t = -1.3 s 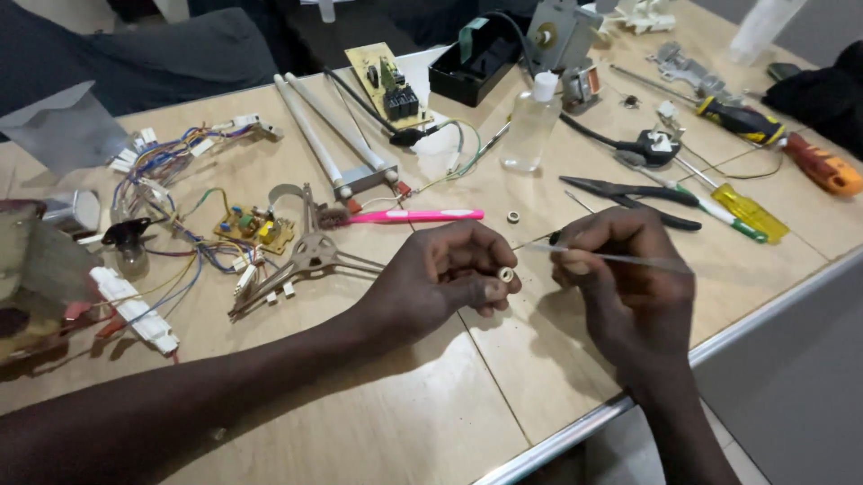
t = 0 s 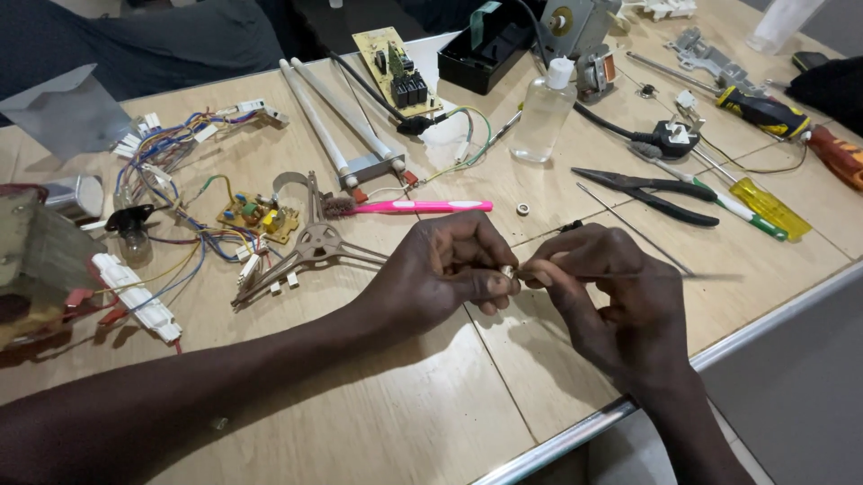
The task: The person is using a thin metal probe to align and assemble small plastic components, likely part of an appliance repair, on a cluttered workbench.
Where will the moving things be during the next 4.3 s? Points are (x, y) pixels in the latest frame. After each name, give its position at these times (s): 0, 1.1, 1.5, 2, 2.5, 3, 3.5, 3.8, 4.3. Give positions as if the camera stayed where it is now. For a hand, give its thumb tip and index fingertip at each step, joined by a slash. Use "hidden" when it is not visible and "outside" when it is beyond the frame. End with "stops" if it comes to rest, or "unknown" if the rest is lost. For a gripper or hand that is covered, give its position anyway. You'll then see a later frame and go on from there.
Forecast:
thin metal probe: (630, 276) (619, 327) (625, 263) (616, 295) (628, 292) (642, 292) (651, 293) (646, 300) (658, 291)
small cream plastic roller ring: (508, 272) (512, 280) (514, 282) (507, 265) (506, 256) (507, 255) (510, 270) stops
left hand: (514, 283)/(510, 269) (511, 285)/(504, 281) (518, 290)/(505, 291) (515, 282)/(520, 258) (505, 269)/(525, 244) (506, 267)/(514, 243) (505, 273)/(515, 262) stops
right hand: (540, 268)/(542, 273) (532, 296)/(542, 294) (543, 273)/(532, 279) (535, 277)/(551, 284) (545, 267)/(562, 279) (547, 263)/(563, 271) (546, 273)/(575, 293) (540, 268)/(571, 291) (552, 263)/(568, 281)

